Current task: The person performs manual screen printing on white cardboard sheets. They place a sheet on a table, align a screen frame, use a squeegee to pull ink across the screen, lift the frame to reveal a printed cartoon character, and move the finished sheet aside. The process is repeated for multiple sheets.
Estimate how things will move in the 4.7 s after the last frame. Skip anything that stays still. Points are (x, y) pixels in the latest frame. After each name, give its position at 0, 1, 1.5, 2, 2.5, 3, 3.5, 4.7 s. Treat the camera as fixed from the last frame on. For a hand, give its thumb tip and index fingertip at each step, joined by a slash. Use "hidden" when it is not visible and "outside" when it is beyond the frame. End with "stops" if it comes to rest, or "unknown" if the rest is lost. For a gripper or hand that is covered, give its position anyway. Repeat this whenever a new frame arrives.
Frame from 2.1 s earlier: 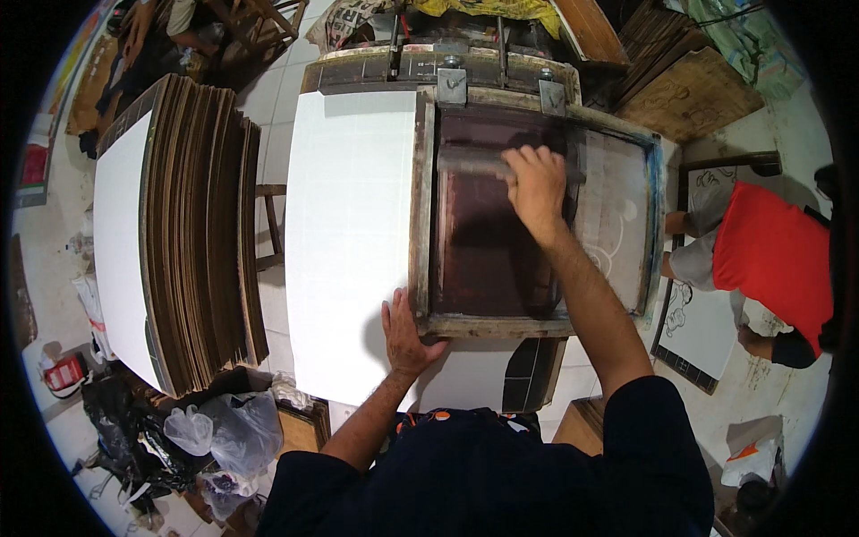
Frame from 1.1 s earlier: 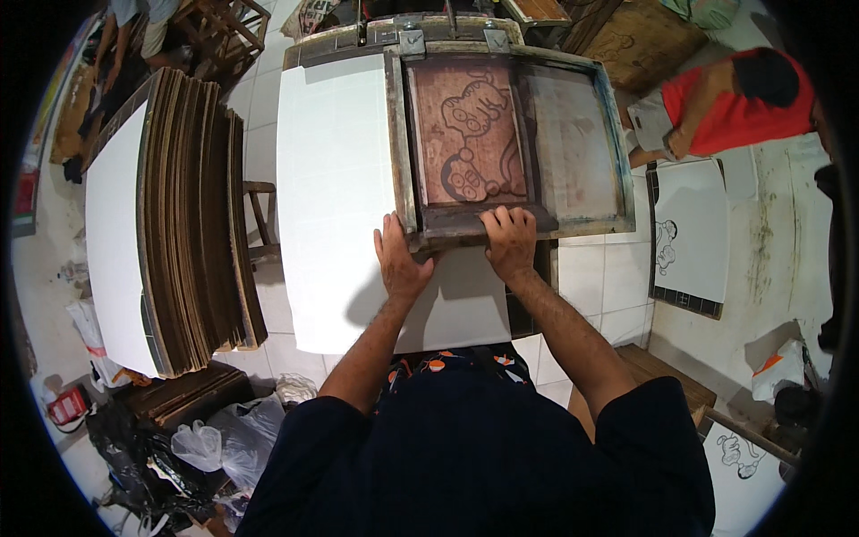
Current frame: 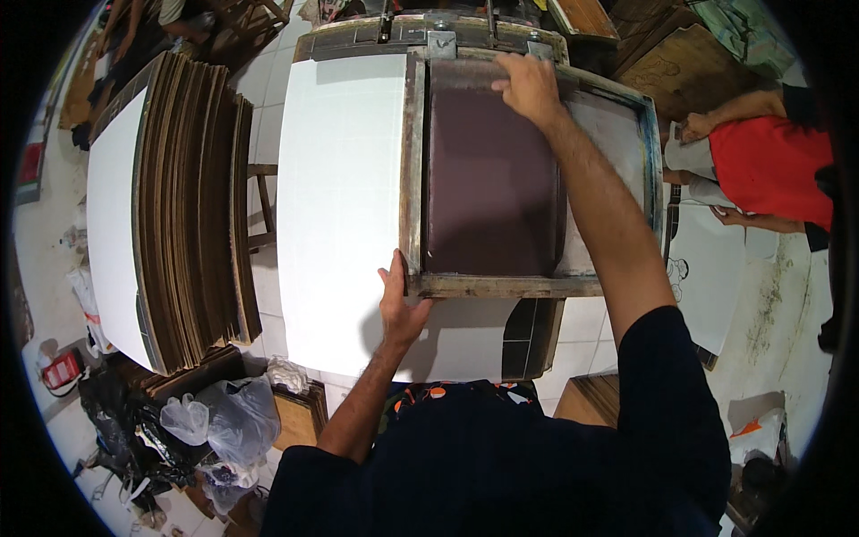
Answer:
wooden screen printing frame: (533, 175) (599, 110) (679, 36) outside outside outside outside hidden
squeegee: (503, 78) (603, 105) hidden hidden hidden hidden hidden hidden
white sheet on backing board: (119, 222) (119, 222) (119, 222) (119, 250) (216, 267) (347, 226) (423, 208) (417, 218)
left hand: (430, 294)/(395, 252) (380, 235)/(252, 129) (165, 341)/(159, 330) (172, 365)/(169, 336) (179, 388)/(193, 394) (238, 336)/(249, 345) (311, 301)/(290, 301) (309, 291)/(285, 296)
right hand: (498, 86)/(496, 66) (589, 153)/(685, 122) unknown

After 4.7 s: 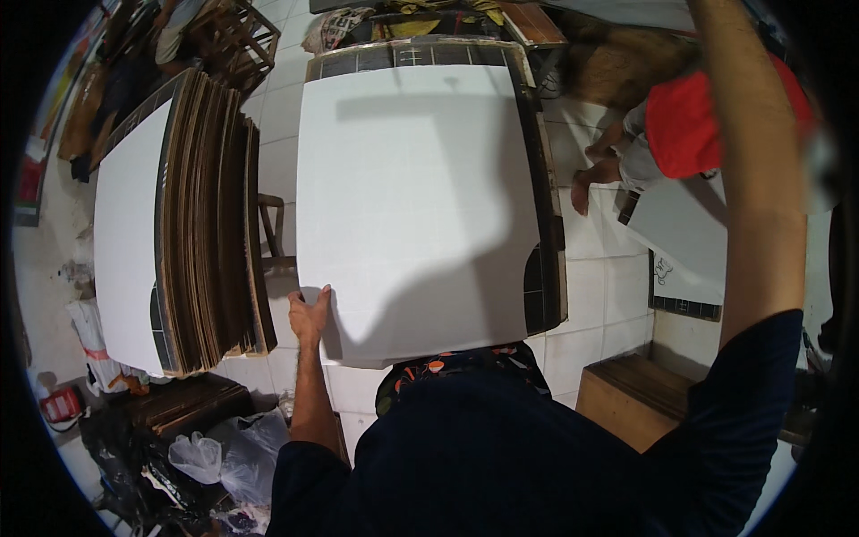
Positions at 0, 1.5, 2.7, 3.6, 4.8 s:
squeegee: hidden (504, 213) (491, 131) (508, 201) (482, 80)
left hand: (328, 287)/(303, 298) (458, 264)/(413, 225) (454, 270)/(412, 231) (447, 254)/(406, 218) (444, 269)/(411, 229)

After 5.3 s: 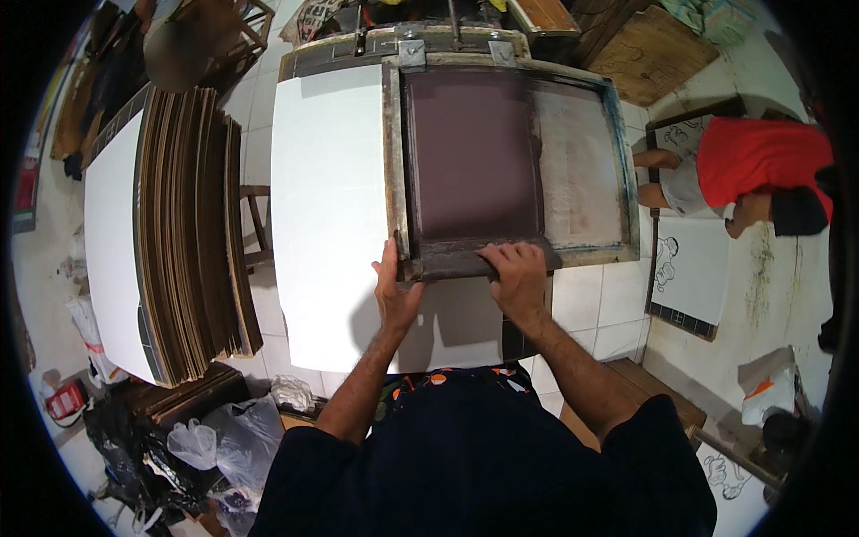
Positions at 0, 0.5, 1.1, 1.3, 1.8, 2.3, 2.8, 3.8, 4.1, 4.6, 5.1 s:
wooden screen printing frame: (510, 164) (565, 131) outside outside outside outside outside outside outside outside outside
squeegee: (483, 260) (549, 171) outside outside outside outside outside hidden hidden hidden hidden
left hand: (420, 280)/(390, 240) (418, 227)/(319, 161) (639, 214)/(637, 143) (674, 214)/(671, 133) (471, 235)/(472, 196) (333, 319)/(329, 303) (614, 252)/(608, 163) (344, 303)/(327, 282) (344, 298)/(328, 277) (331, 299)/(314, 279) (175, 339)/(163, 334)
right hand: (497, 266)/(485, 245) (482, 188)/(547, 147) outside outside outside unknown

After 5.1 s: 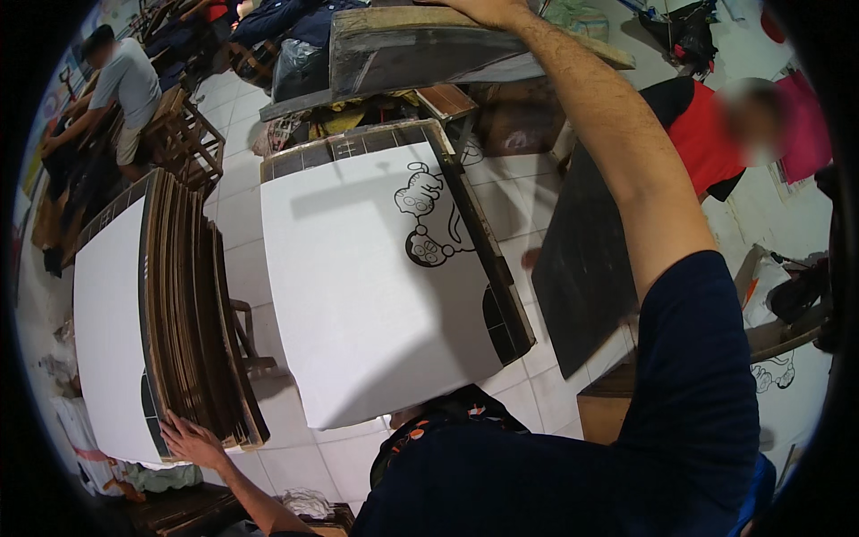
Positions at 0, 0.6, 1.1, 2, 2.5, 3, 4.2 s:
wooden screen printing frame: (463, 51) (454, 44) (463, 50) (412, 48) (405, 49) (443, 46) (448, 48)
white sheet on backing board: (115, 325) (115, 325) (115, 328) (155, 370) (190, 351) (261, 343) (380, 273)
left hand: (179, 418)/(166, 413) (174, 440)/(163, 432) (174, 442)/(158, 423) (159, 435)/(145, 441) (167, 468)/(181, 473) (221, 471)/(239, 482) (310, 376)/(283, 390)

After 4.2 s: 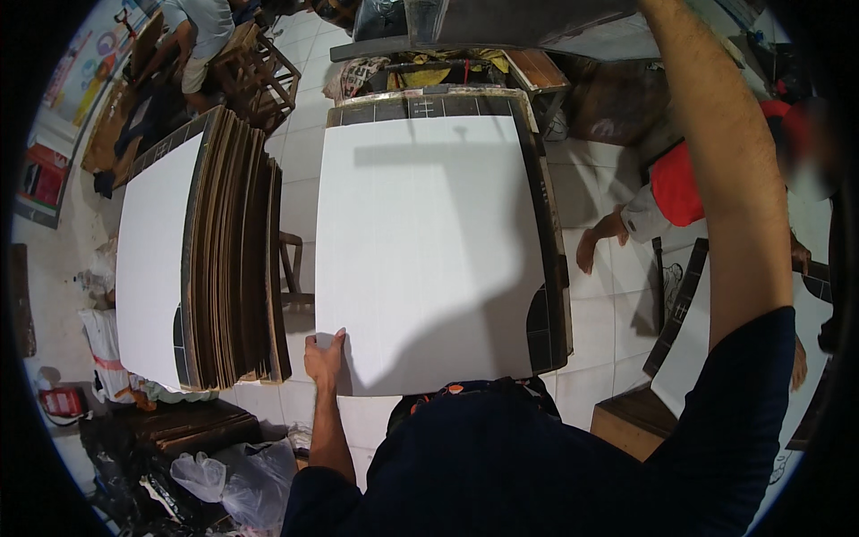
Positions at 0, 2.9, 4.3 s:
wooden screen printing frame: (550, 24) hidden (522, 202)
left hand: (344, 332)/(314, 339) (551, 250)/(545, 216) (480, 309)/(422, 271)

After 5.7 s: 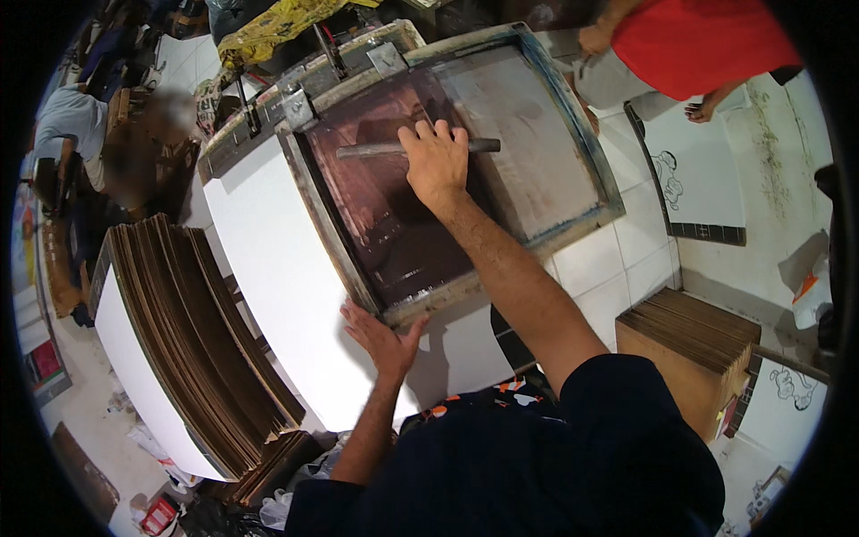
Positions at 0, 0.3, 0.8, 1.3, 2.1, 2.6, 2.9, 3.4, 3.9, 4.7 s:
wooden screen printing frame: (450, 168) (450, 168) (450, 168) (450, 168) (450, 168) (450, 168) (450, 170) (447, 172) (442, 175) (447, 25)
squeegee: (419, 148) (457, 211) (440, 235) (368, 101) (391, 150) (449, 275) (443, 259) (431, 225) (391, 139) (278, 80)
left hand: (425, 320)/(352, 301) (426, 309)/(351, 292) (431, 303)/(357, 288) (437, 312)/(360, 299) (436, 312)/(358, 299) (415, 309)/(355, 289) (404, 317)/(353, 296) (402, 325)/(352, 299) (403, 328)/(352, 306) (209, 353)/(154, 330)
right hand: (416, 154)/(406, 137) (449, 211)/(446, 201) (433, 241)/(428, 230) (369, 114)/(360, 101) (396, 156)/(378, 145) (458, 277)/(441, 271) (443, 260)/(432, 251) (430, 226)/(417, 214) (394, 145)/(381, 134) (261, 129)/outside

